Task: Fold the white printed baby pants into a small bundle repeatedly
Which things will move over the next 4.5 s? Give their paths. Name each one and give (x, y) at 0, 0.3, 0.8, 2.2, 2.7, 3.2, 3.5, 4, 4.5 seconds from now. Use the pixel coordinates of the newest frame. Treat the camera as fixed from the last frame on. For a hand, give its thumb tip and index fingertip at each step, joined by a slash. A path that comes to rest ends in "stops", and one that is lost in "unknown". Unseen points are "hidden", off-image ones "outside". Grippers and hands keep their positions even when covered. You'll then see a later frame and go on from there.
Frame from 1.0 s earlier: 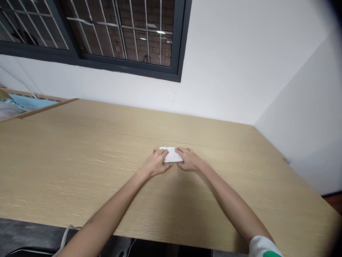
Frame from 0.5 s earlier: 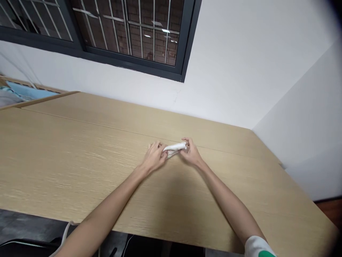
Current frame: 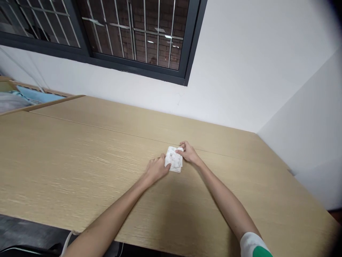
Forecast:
white printed baby pants: (174, 159) (171, 161) (173, 159) outside outside outside outside (181, 198) (179, 180)
left hand: (169, 164)/(166, 160) (167, 161)/(163, 163) (168, 162)/(163, 163) outside unknown
right hand: (177, 150)/(179, 144) (171, 160)/(166, 153) (177, 156)/(175, 146) outside unknown

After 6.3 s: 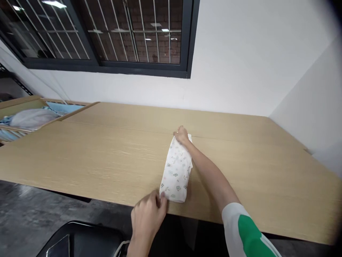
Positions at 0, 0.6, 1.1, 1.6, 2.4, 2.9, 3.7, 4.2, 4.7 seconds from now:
white printed baby pants: (177, 170) (178, 164) (177, 168) (176, 169) (182, 183) (182, 166) (182, 164) (183, 167) (183, 167)
left hand: (160, 194)/(157, 206) (180, 214)/(178, 206) (186, 217)/(180, 194) (175, 215)/(179, 194) (161, 222)/(166, 215) (185, 201)/(183, 187) (189, 194)/(186, 181) unknown
right hand: (175, 133)/(176, 130) (160, 205)/(152, 184) (168, 168)/(164, 156) (174, 143)/(173, 136) (184, 227)/(180, 226) (184, 150)/(182, 149) (176, 171)/(168, 162) (182, 159)/(177, 149) (182, 159)/(177, 150)

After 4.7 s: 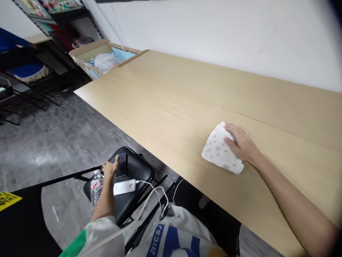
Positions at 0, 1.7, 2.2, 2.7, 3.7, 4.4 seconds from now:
white printed baby pants: (222, 149) (222, 149) (222, 149) (222, 149) (226, 130) (230, 128)
right hand: (227, 139)/(224, 126) (229, 136)/(225, 125) (229, 137)/(225, 125) (230, 135)/(227, 125) (249, 127)/(246, 124) (237, 134)/(242, 121)

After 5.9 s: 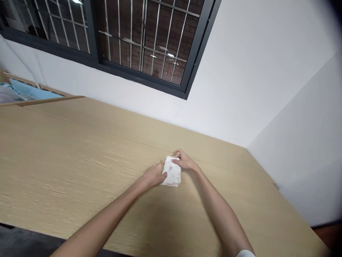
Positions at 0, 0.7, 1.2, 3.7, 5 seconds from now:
white printed baby pants: (172, 171) (170, 170) (171, 170) (209, 215) (177, 184)
left hand: (166, 172)/(165, 168) (168, 176)/(158, 176) (167, 172)/(158, 174) (191, 180)/(190, 192) (225, 253)/(214, 232)
right hand: (173, 160)/(174, 152) (170, 171)/(166, 162) (188, 155)/(191, 150) (261, 227)/(260, 216) (196, 155)/(196, 156)

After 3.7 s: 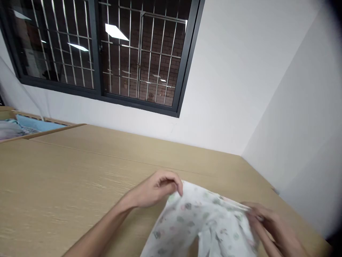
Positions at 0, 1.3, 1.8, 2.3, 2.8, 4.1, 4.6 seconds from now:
white printed baby pants: (203, 221) (178, 201) (177, 197) (165, 204) (168, 191) (167, 198) (169, 198)
left hand: (180, 185)/(181, 197) outside/(217, 248) (201, 227)/(196, 238) (147, 228)/(143, 243) outside/(162, 242) (152, 238)/(158, 235) (155, 235)/(158, 237)
right hand: (249, 226)/(246, 215) (194, 168)/(194, 170) (189, 162)/(190, 160) (167, 162)/(168, 159) (142, 237)/(135, 213) (165, 185)/(163, 181) (167, 243)/(162, 246)

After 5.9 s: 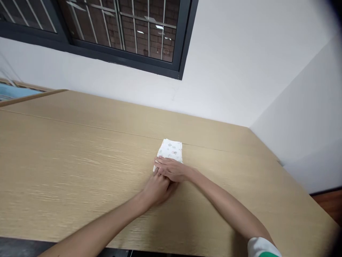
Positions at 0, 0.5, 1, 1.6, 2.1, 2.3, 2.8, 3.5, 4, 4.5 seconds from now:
white printed baby pants: (169, 155) (168, 159) (169, 154) (168, 156) (169, 155) (170, 152) (169, 156) (169, 151) (166, 161) (166, 159)
left hand: (175, 183)/(175, 171) (169, 180)/(173, 170) (161, 166)/(163, 168) (160, 160)/(161, 153) (165, 164)/(165, 150) (168, 164)/(171, 148) (169, 166)/(167, 152) (161, 156)/(163, 153) (160, 166)/(159, 158) (159, 167)/(153, 169)
right hand: (159, 171)/(153, 164) (172, 152)/(169, 144) (167, 177)/(171, 166) (174, 152)/(174, 152) (165, 159)/(163, 151) (167, 166)/(163, 151) (172, 170)/(169, 154) (176, 151)/(172, 139) (170, 147)/(175, 141) (159, 169)/(154, 160)

